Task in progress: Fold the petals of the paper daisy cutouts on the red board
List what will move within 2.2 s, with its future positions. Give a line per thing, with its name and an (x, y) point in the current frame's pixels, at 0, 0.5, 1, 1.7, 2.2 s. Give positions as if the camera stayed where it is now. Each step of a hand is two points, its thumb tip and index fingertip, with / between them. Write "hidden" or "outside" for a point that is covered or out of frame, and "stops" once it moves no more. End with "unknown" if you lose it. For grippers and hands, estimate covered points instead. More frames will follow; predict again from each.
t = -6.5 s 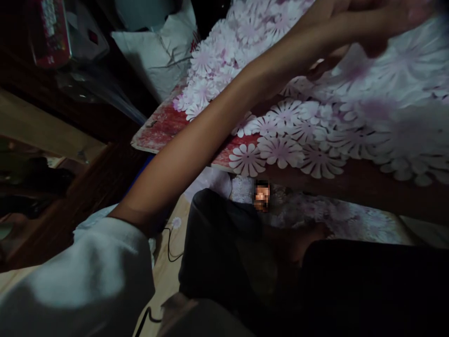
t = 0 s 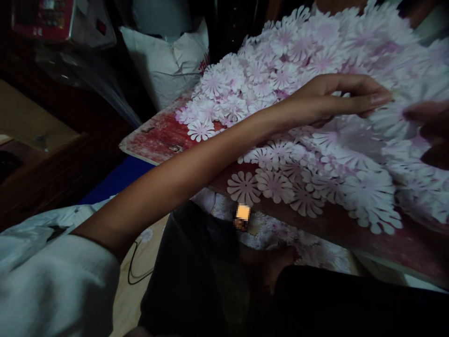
white paper daisy with pink center: (401, 109) (401, 119) (401, 129) (353, 123) (349, 126)
left hand: (392, 95)/(383, 110) (336, 96)/(365, 87) (401, 105)/(387, 97) (348, 126)/(352, 117) (341, 127)/(350, 121)

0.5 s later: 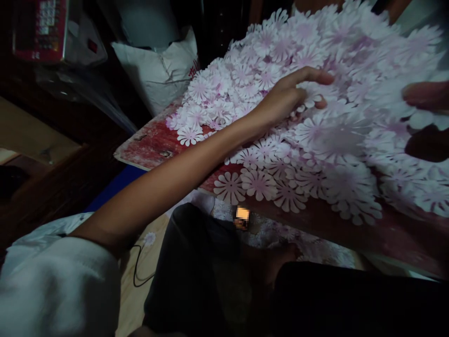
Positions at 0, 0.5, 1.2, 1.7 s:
white paper daisy with pink center: (369, 115) (371, 124) (333, 119) (331, 123)
left hand: (312, 95)/(337, 85) (371, 101)/(359, 94) (329, 122)/(332, 114) (323, 123)/(331, 117)

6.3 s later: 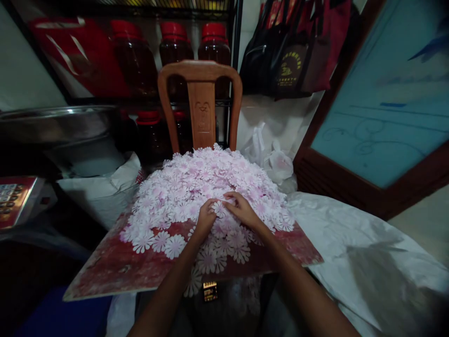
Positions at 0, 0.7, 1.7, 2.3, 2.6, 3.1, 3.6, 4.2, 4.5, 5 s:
white paper daisy with pink center: hidden hidden hidden hidden hidden hidden hidden hidden (210, 249) (221, 249)
left hand: (220, 205)/(219, 203) (222, 208)/(220, 203) (209, 207)/(205, 207) (202, 212)/(207, 202) (206, 209)/(209, 206) (210, 217)/(207, 211) (204, 226)/(197, 223) (185, 227)/(187, 225) (207, 248)/(206, 244) (220, 264)/(214, 241)
right hand: (223, 202)/(224, 196) (221, 203)/(223, 209) (216, 210)/(222, 212) (226, 209)/(223, 200) (237, 202)/(240, 202) (256, 232)/(255, 227) (230, 230)/(236, 225) (243, 220)/(246, 224) (243, 228)/(246, 225) (228, 252)/(226, 243)

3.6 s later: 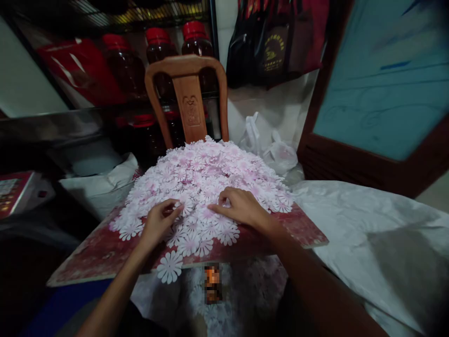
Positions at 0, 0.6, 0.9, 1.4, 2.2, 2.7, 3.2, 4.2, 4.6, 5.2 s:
white paper daisy with pink center: hidden hidden (187, 225) (198, 225) (203, 217) (207, 212) (197, 209) (202, 214) (206, 223) (219, 250)
left hand: (185, 206)/(182, 206) (169, 210)/(172, 210) (183, 223)/(184, 222) (196, 241)/(194, 219) (214, 259)/(218, 256) (213, 212)/(213, 205) (202, 214)/(194, 207) (201, 220)/(192, 219) (208, 227)/(207, 224) (218, 251)/(230, 249)
right hand: (210, 206)/(221, 205) (227, 199)/(232, 204) (223, 204)/(230, 203) (203, 226)/(203, 217) (219, 218)/(219, 218) (210, 213)/(211, 210) (220, 217)/(214, 207) (212, 218)/(214, 220) (214, 211)/(210, 206) (221, 204)/(220, 202)

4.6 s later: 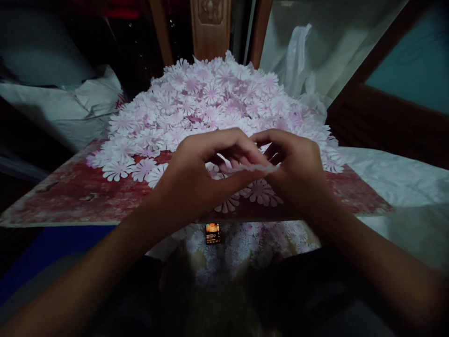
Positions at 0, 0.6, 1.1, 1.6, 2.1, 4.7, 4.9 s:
white paper daisy with pink center: (246, 168) (269, 210) hidden hidden hidden hidden hidden
white paper daisy with pink center: hidden (271, 140) (266, 145) (250, 158) (245, 162) hidden hidden
left hand: (263, 172)/(262, 167) (269, 212)/(292, 211) (271, 156)/(247, 139) (261, 156)/(258, 164) (277, 163)/(241, 179) (240, 172)/(238, 175) (237, 172)/(231, 145)
right hand: (255, 153)/(247, 146) (273, 142)/(269, 138) (272, 154)/(265, 147) (252, 174)/(266, 151) (257, 179)/(256, 171) (255, 165)/(255, 165) (250, 166)/(249, 164)

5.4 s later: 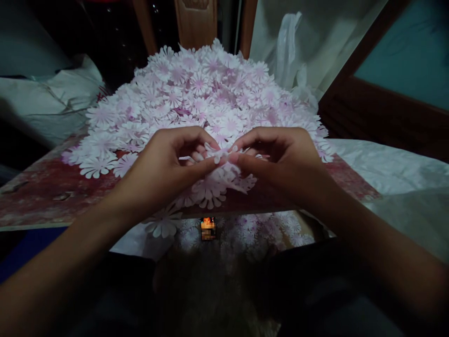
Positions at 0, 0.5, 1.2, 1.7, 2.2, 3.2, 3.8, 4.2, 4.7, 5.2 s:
white paper daisy with pink center: (224, 155) (222, 153) (227, 144) (230, 145) (240, 141) (264, 185) hidden hidden hidden hidden
white paper daisy with pink center: hidden hidden (200, 146) (198, 145) (201, 137) (199, 139) (210, 135) (222, 155) (233, 151) (247, 155)
left hand: (225, 162)/(221, 157) (220, 160)/(217, 143) (227, 150)/(219, 154) (226, 152)/(215, 156) (225, 146)/(223, 142) (222, 150)/(210, 149) (220, 156)/(209, 140) (228, 165)/(225, 146) (227, 153)/(219, 164) (222, 152)/(219, 158)
right hand: (233, 156)/(233, 155) (229, 157)/(230, 149) (229, 149)/(237, 160) (234, 148)/(237, 152) (240, 143)/(248, 146) (260, 158)/(261, 184) (228, 170)/(230, 149) (231, 162)/(230, 153) (249, 156)/(253, 165) (258, 156)/(269, 169)

